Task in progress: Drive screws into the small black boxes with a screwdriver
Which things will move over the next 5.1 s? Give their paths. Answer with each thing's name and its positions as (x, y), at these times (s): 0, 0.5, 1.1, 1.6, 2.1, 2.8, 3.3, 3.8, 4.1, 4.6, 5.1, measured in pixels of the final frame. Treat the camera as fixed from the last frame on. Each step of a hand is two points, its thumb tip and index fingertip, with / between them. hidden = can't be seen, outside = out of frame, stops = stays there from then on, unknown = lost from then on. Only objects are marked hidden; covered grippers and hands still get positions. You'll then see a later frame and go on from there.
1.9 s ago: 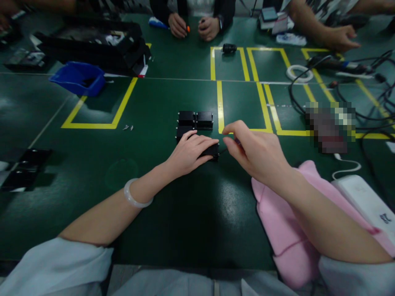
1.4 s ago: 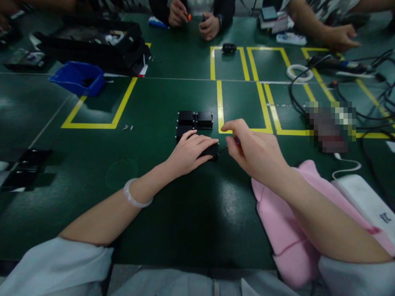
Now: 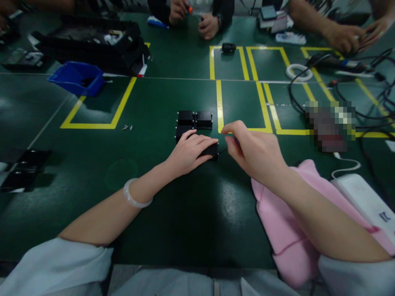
right hand: (228, 138)/(225, 134) (227, 138)/(226, 135) (230, 137)/(226, 133) (228, 138)/(225, 132) (218, 136)/(219, 134) (219, 136)/(218, 133) (225, 136)/(222, 132) (226, 137)/(224, 132) (227, 135)/(222, 130) (222, 136)/(223, 133) (222, 135)/(222, 133)

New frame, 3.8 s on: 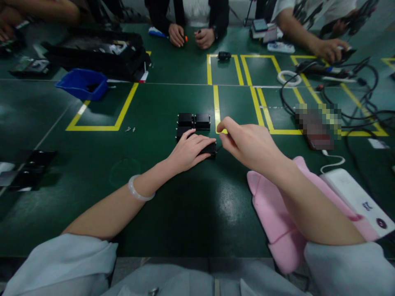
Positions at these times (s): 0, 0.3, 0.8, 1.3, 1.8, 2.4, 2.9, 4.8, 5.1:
left hand: (210, 154)/(215, 142) (210, 154)/(215, 142) (210, 154)/(215, 141) (210, 154)/(215, 141) (209, 154)/(214, 141) (209, 154)/(215, 141) (210, 155)/(215, 142) (129, 133)/(122, 130) (128, 130)/(125, 130)

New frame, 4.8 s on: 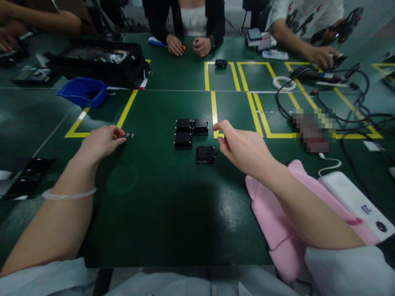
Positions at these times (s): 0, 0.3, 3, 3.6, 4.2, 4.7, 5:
pair of small black boxes: (28, 177) (28, 177) (28, 177) (28, 177) (41, 169) (47, 165) (80, 141)

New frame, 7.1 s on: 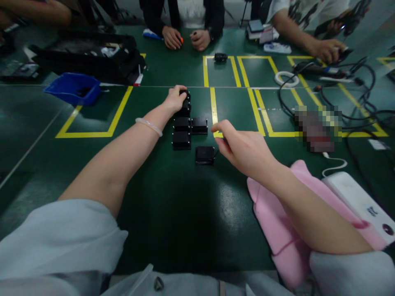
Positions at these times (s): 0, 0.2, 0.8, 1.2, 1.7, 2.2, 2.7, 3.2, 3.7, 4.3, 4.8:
left hand: (187, 93)/(187, 90) (191, 95)/(188, 92) (203, 143)/(210, 128) (203, 163)/(207, 147) (201, 159)/(208, 147) stops

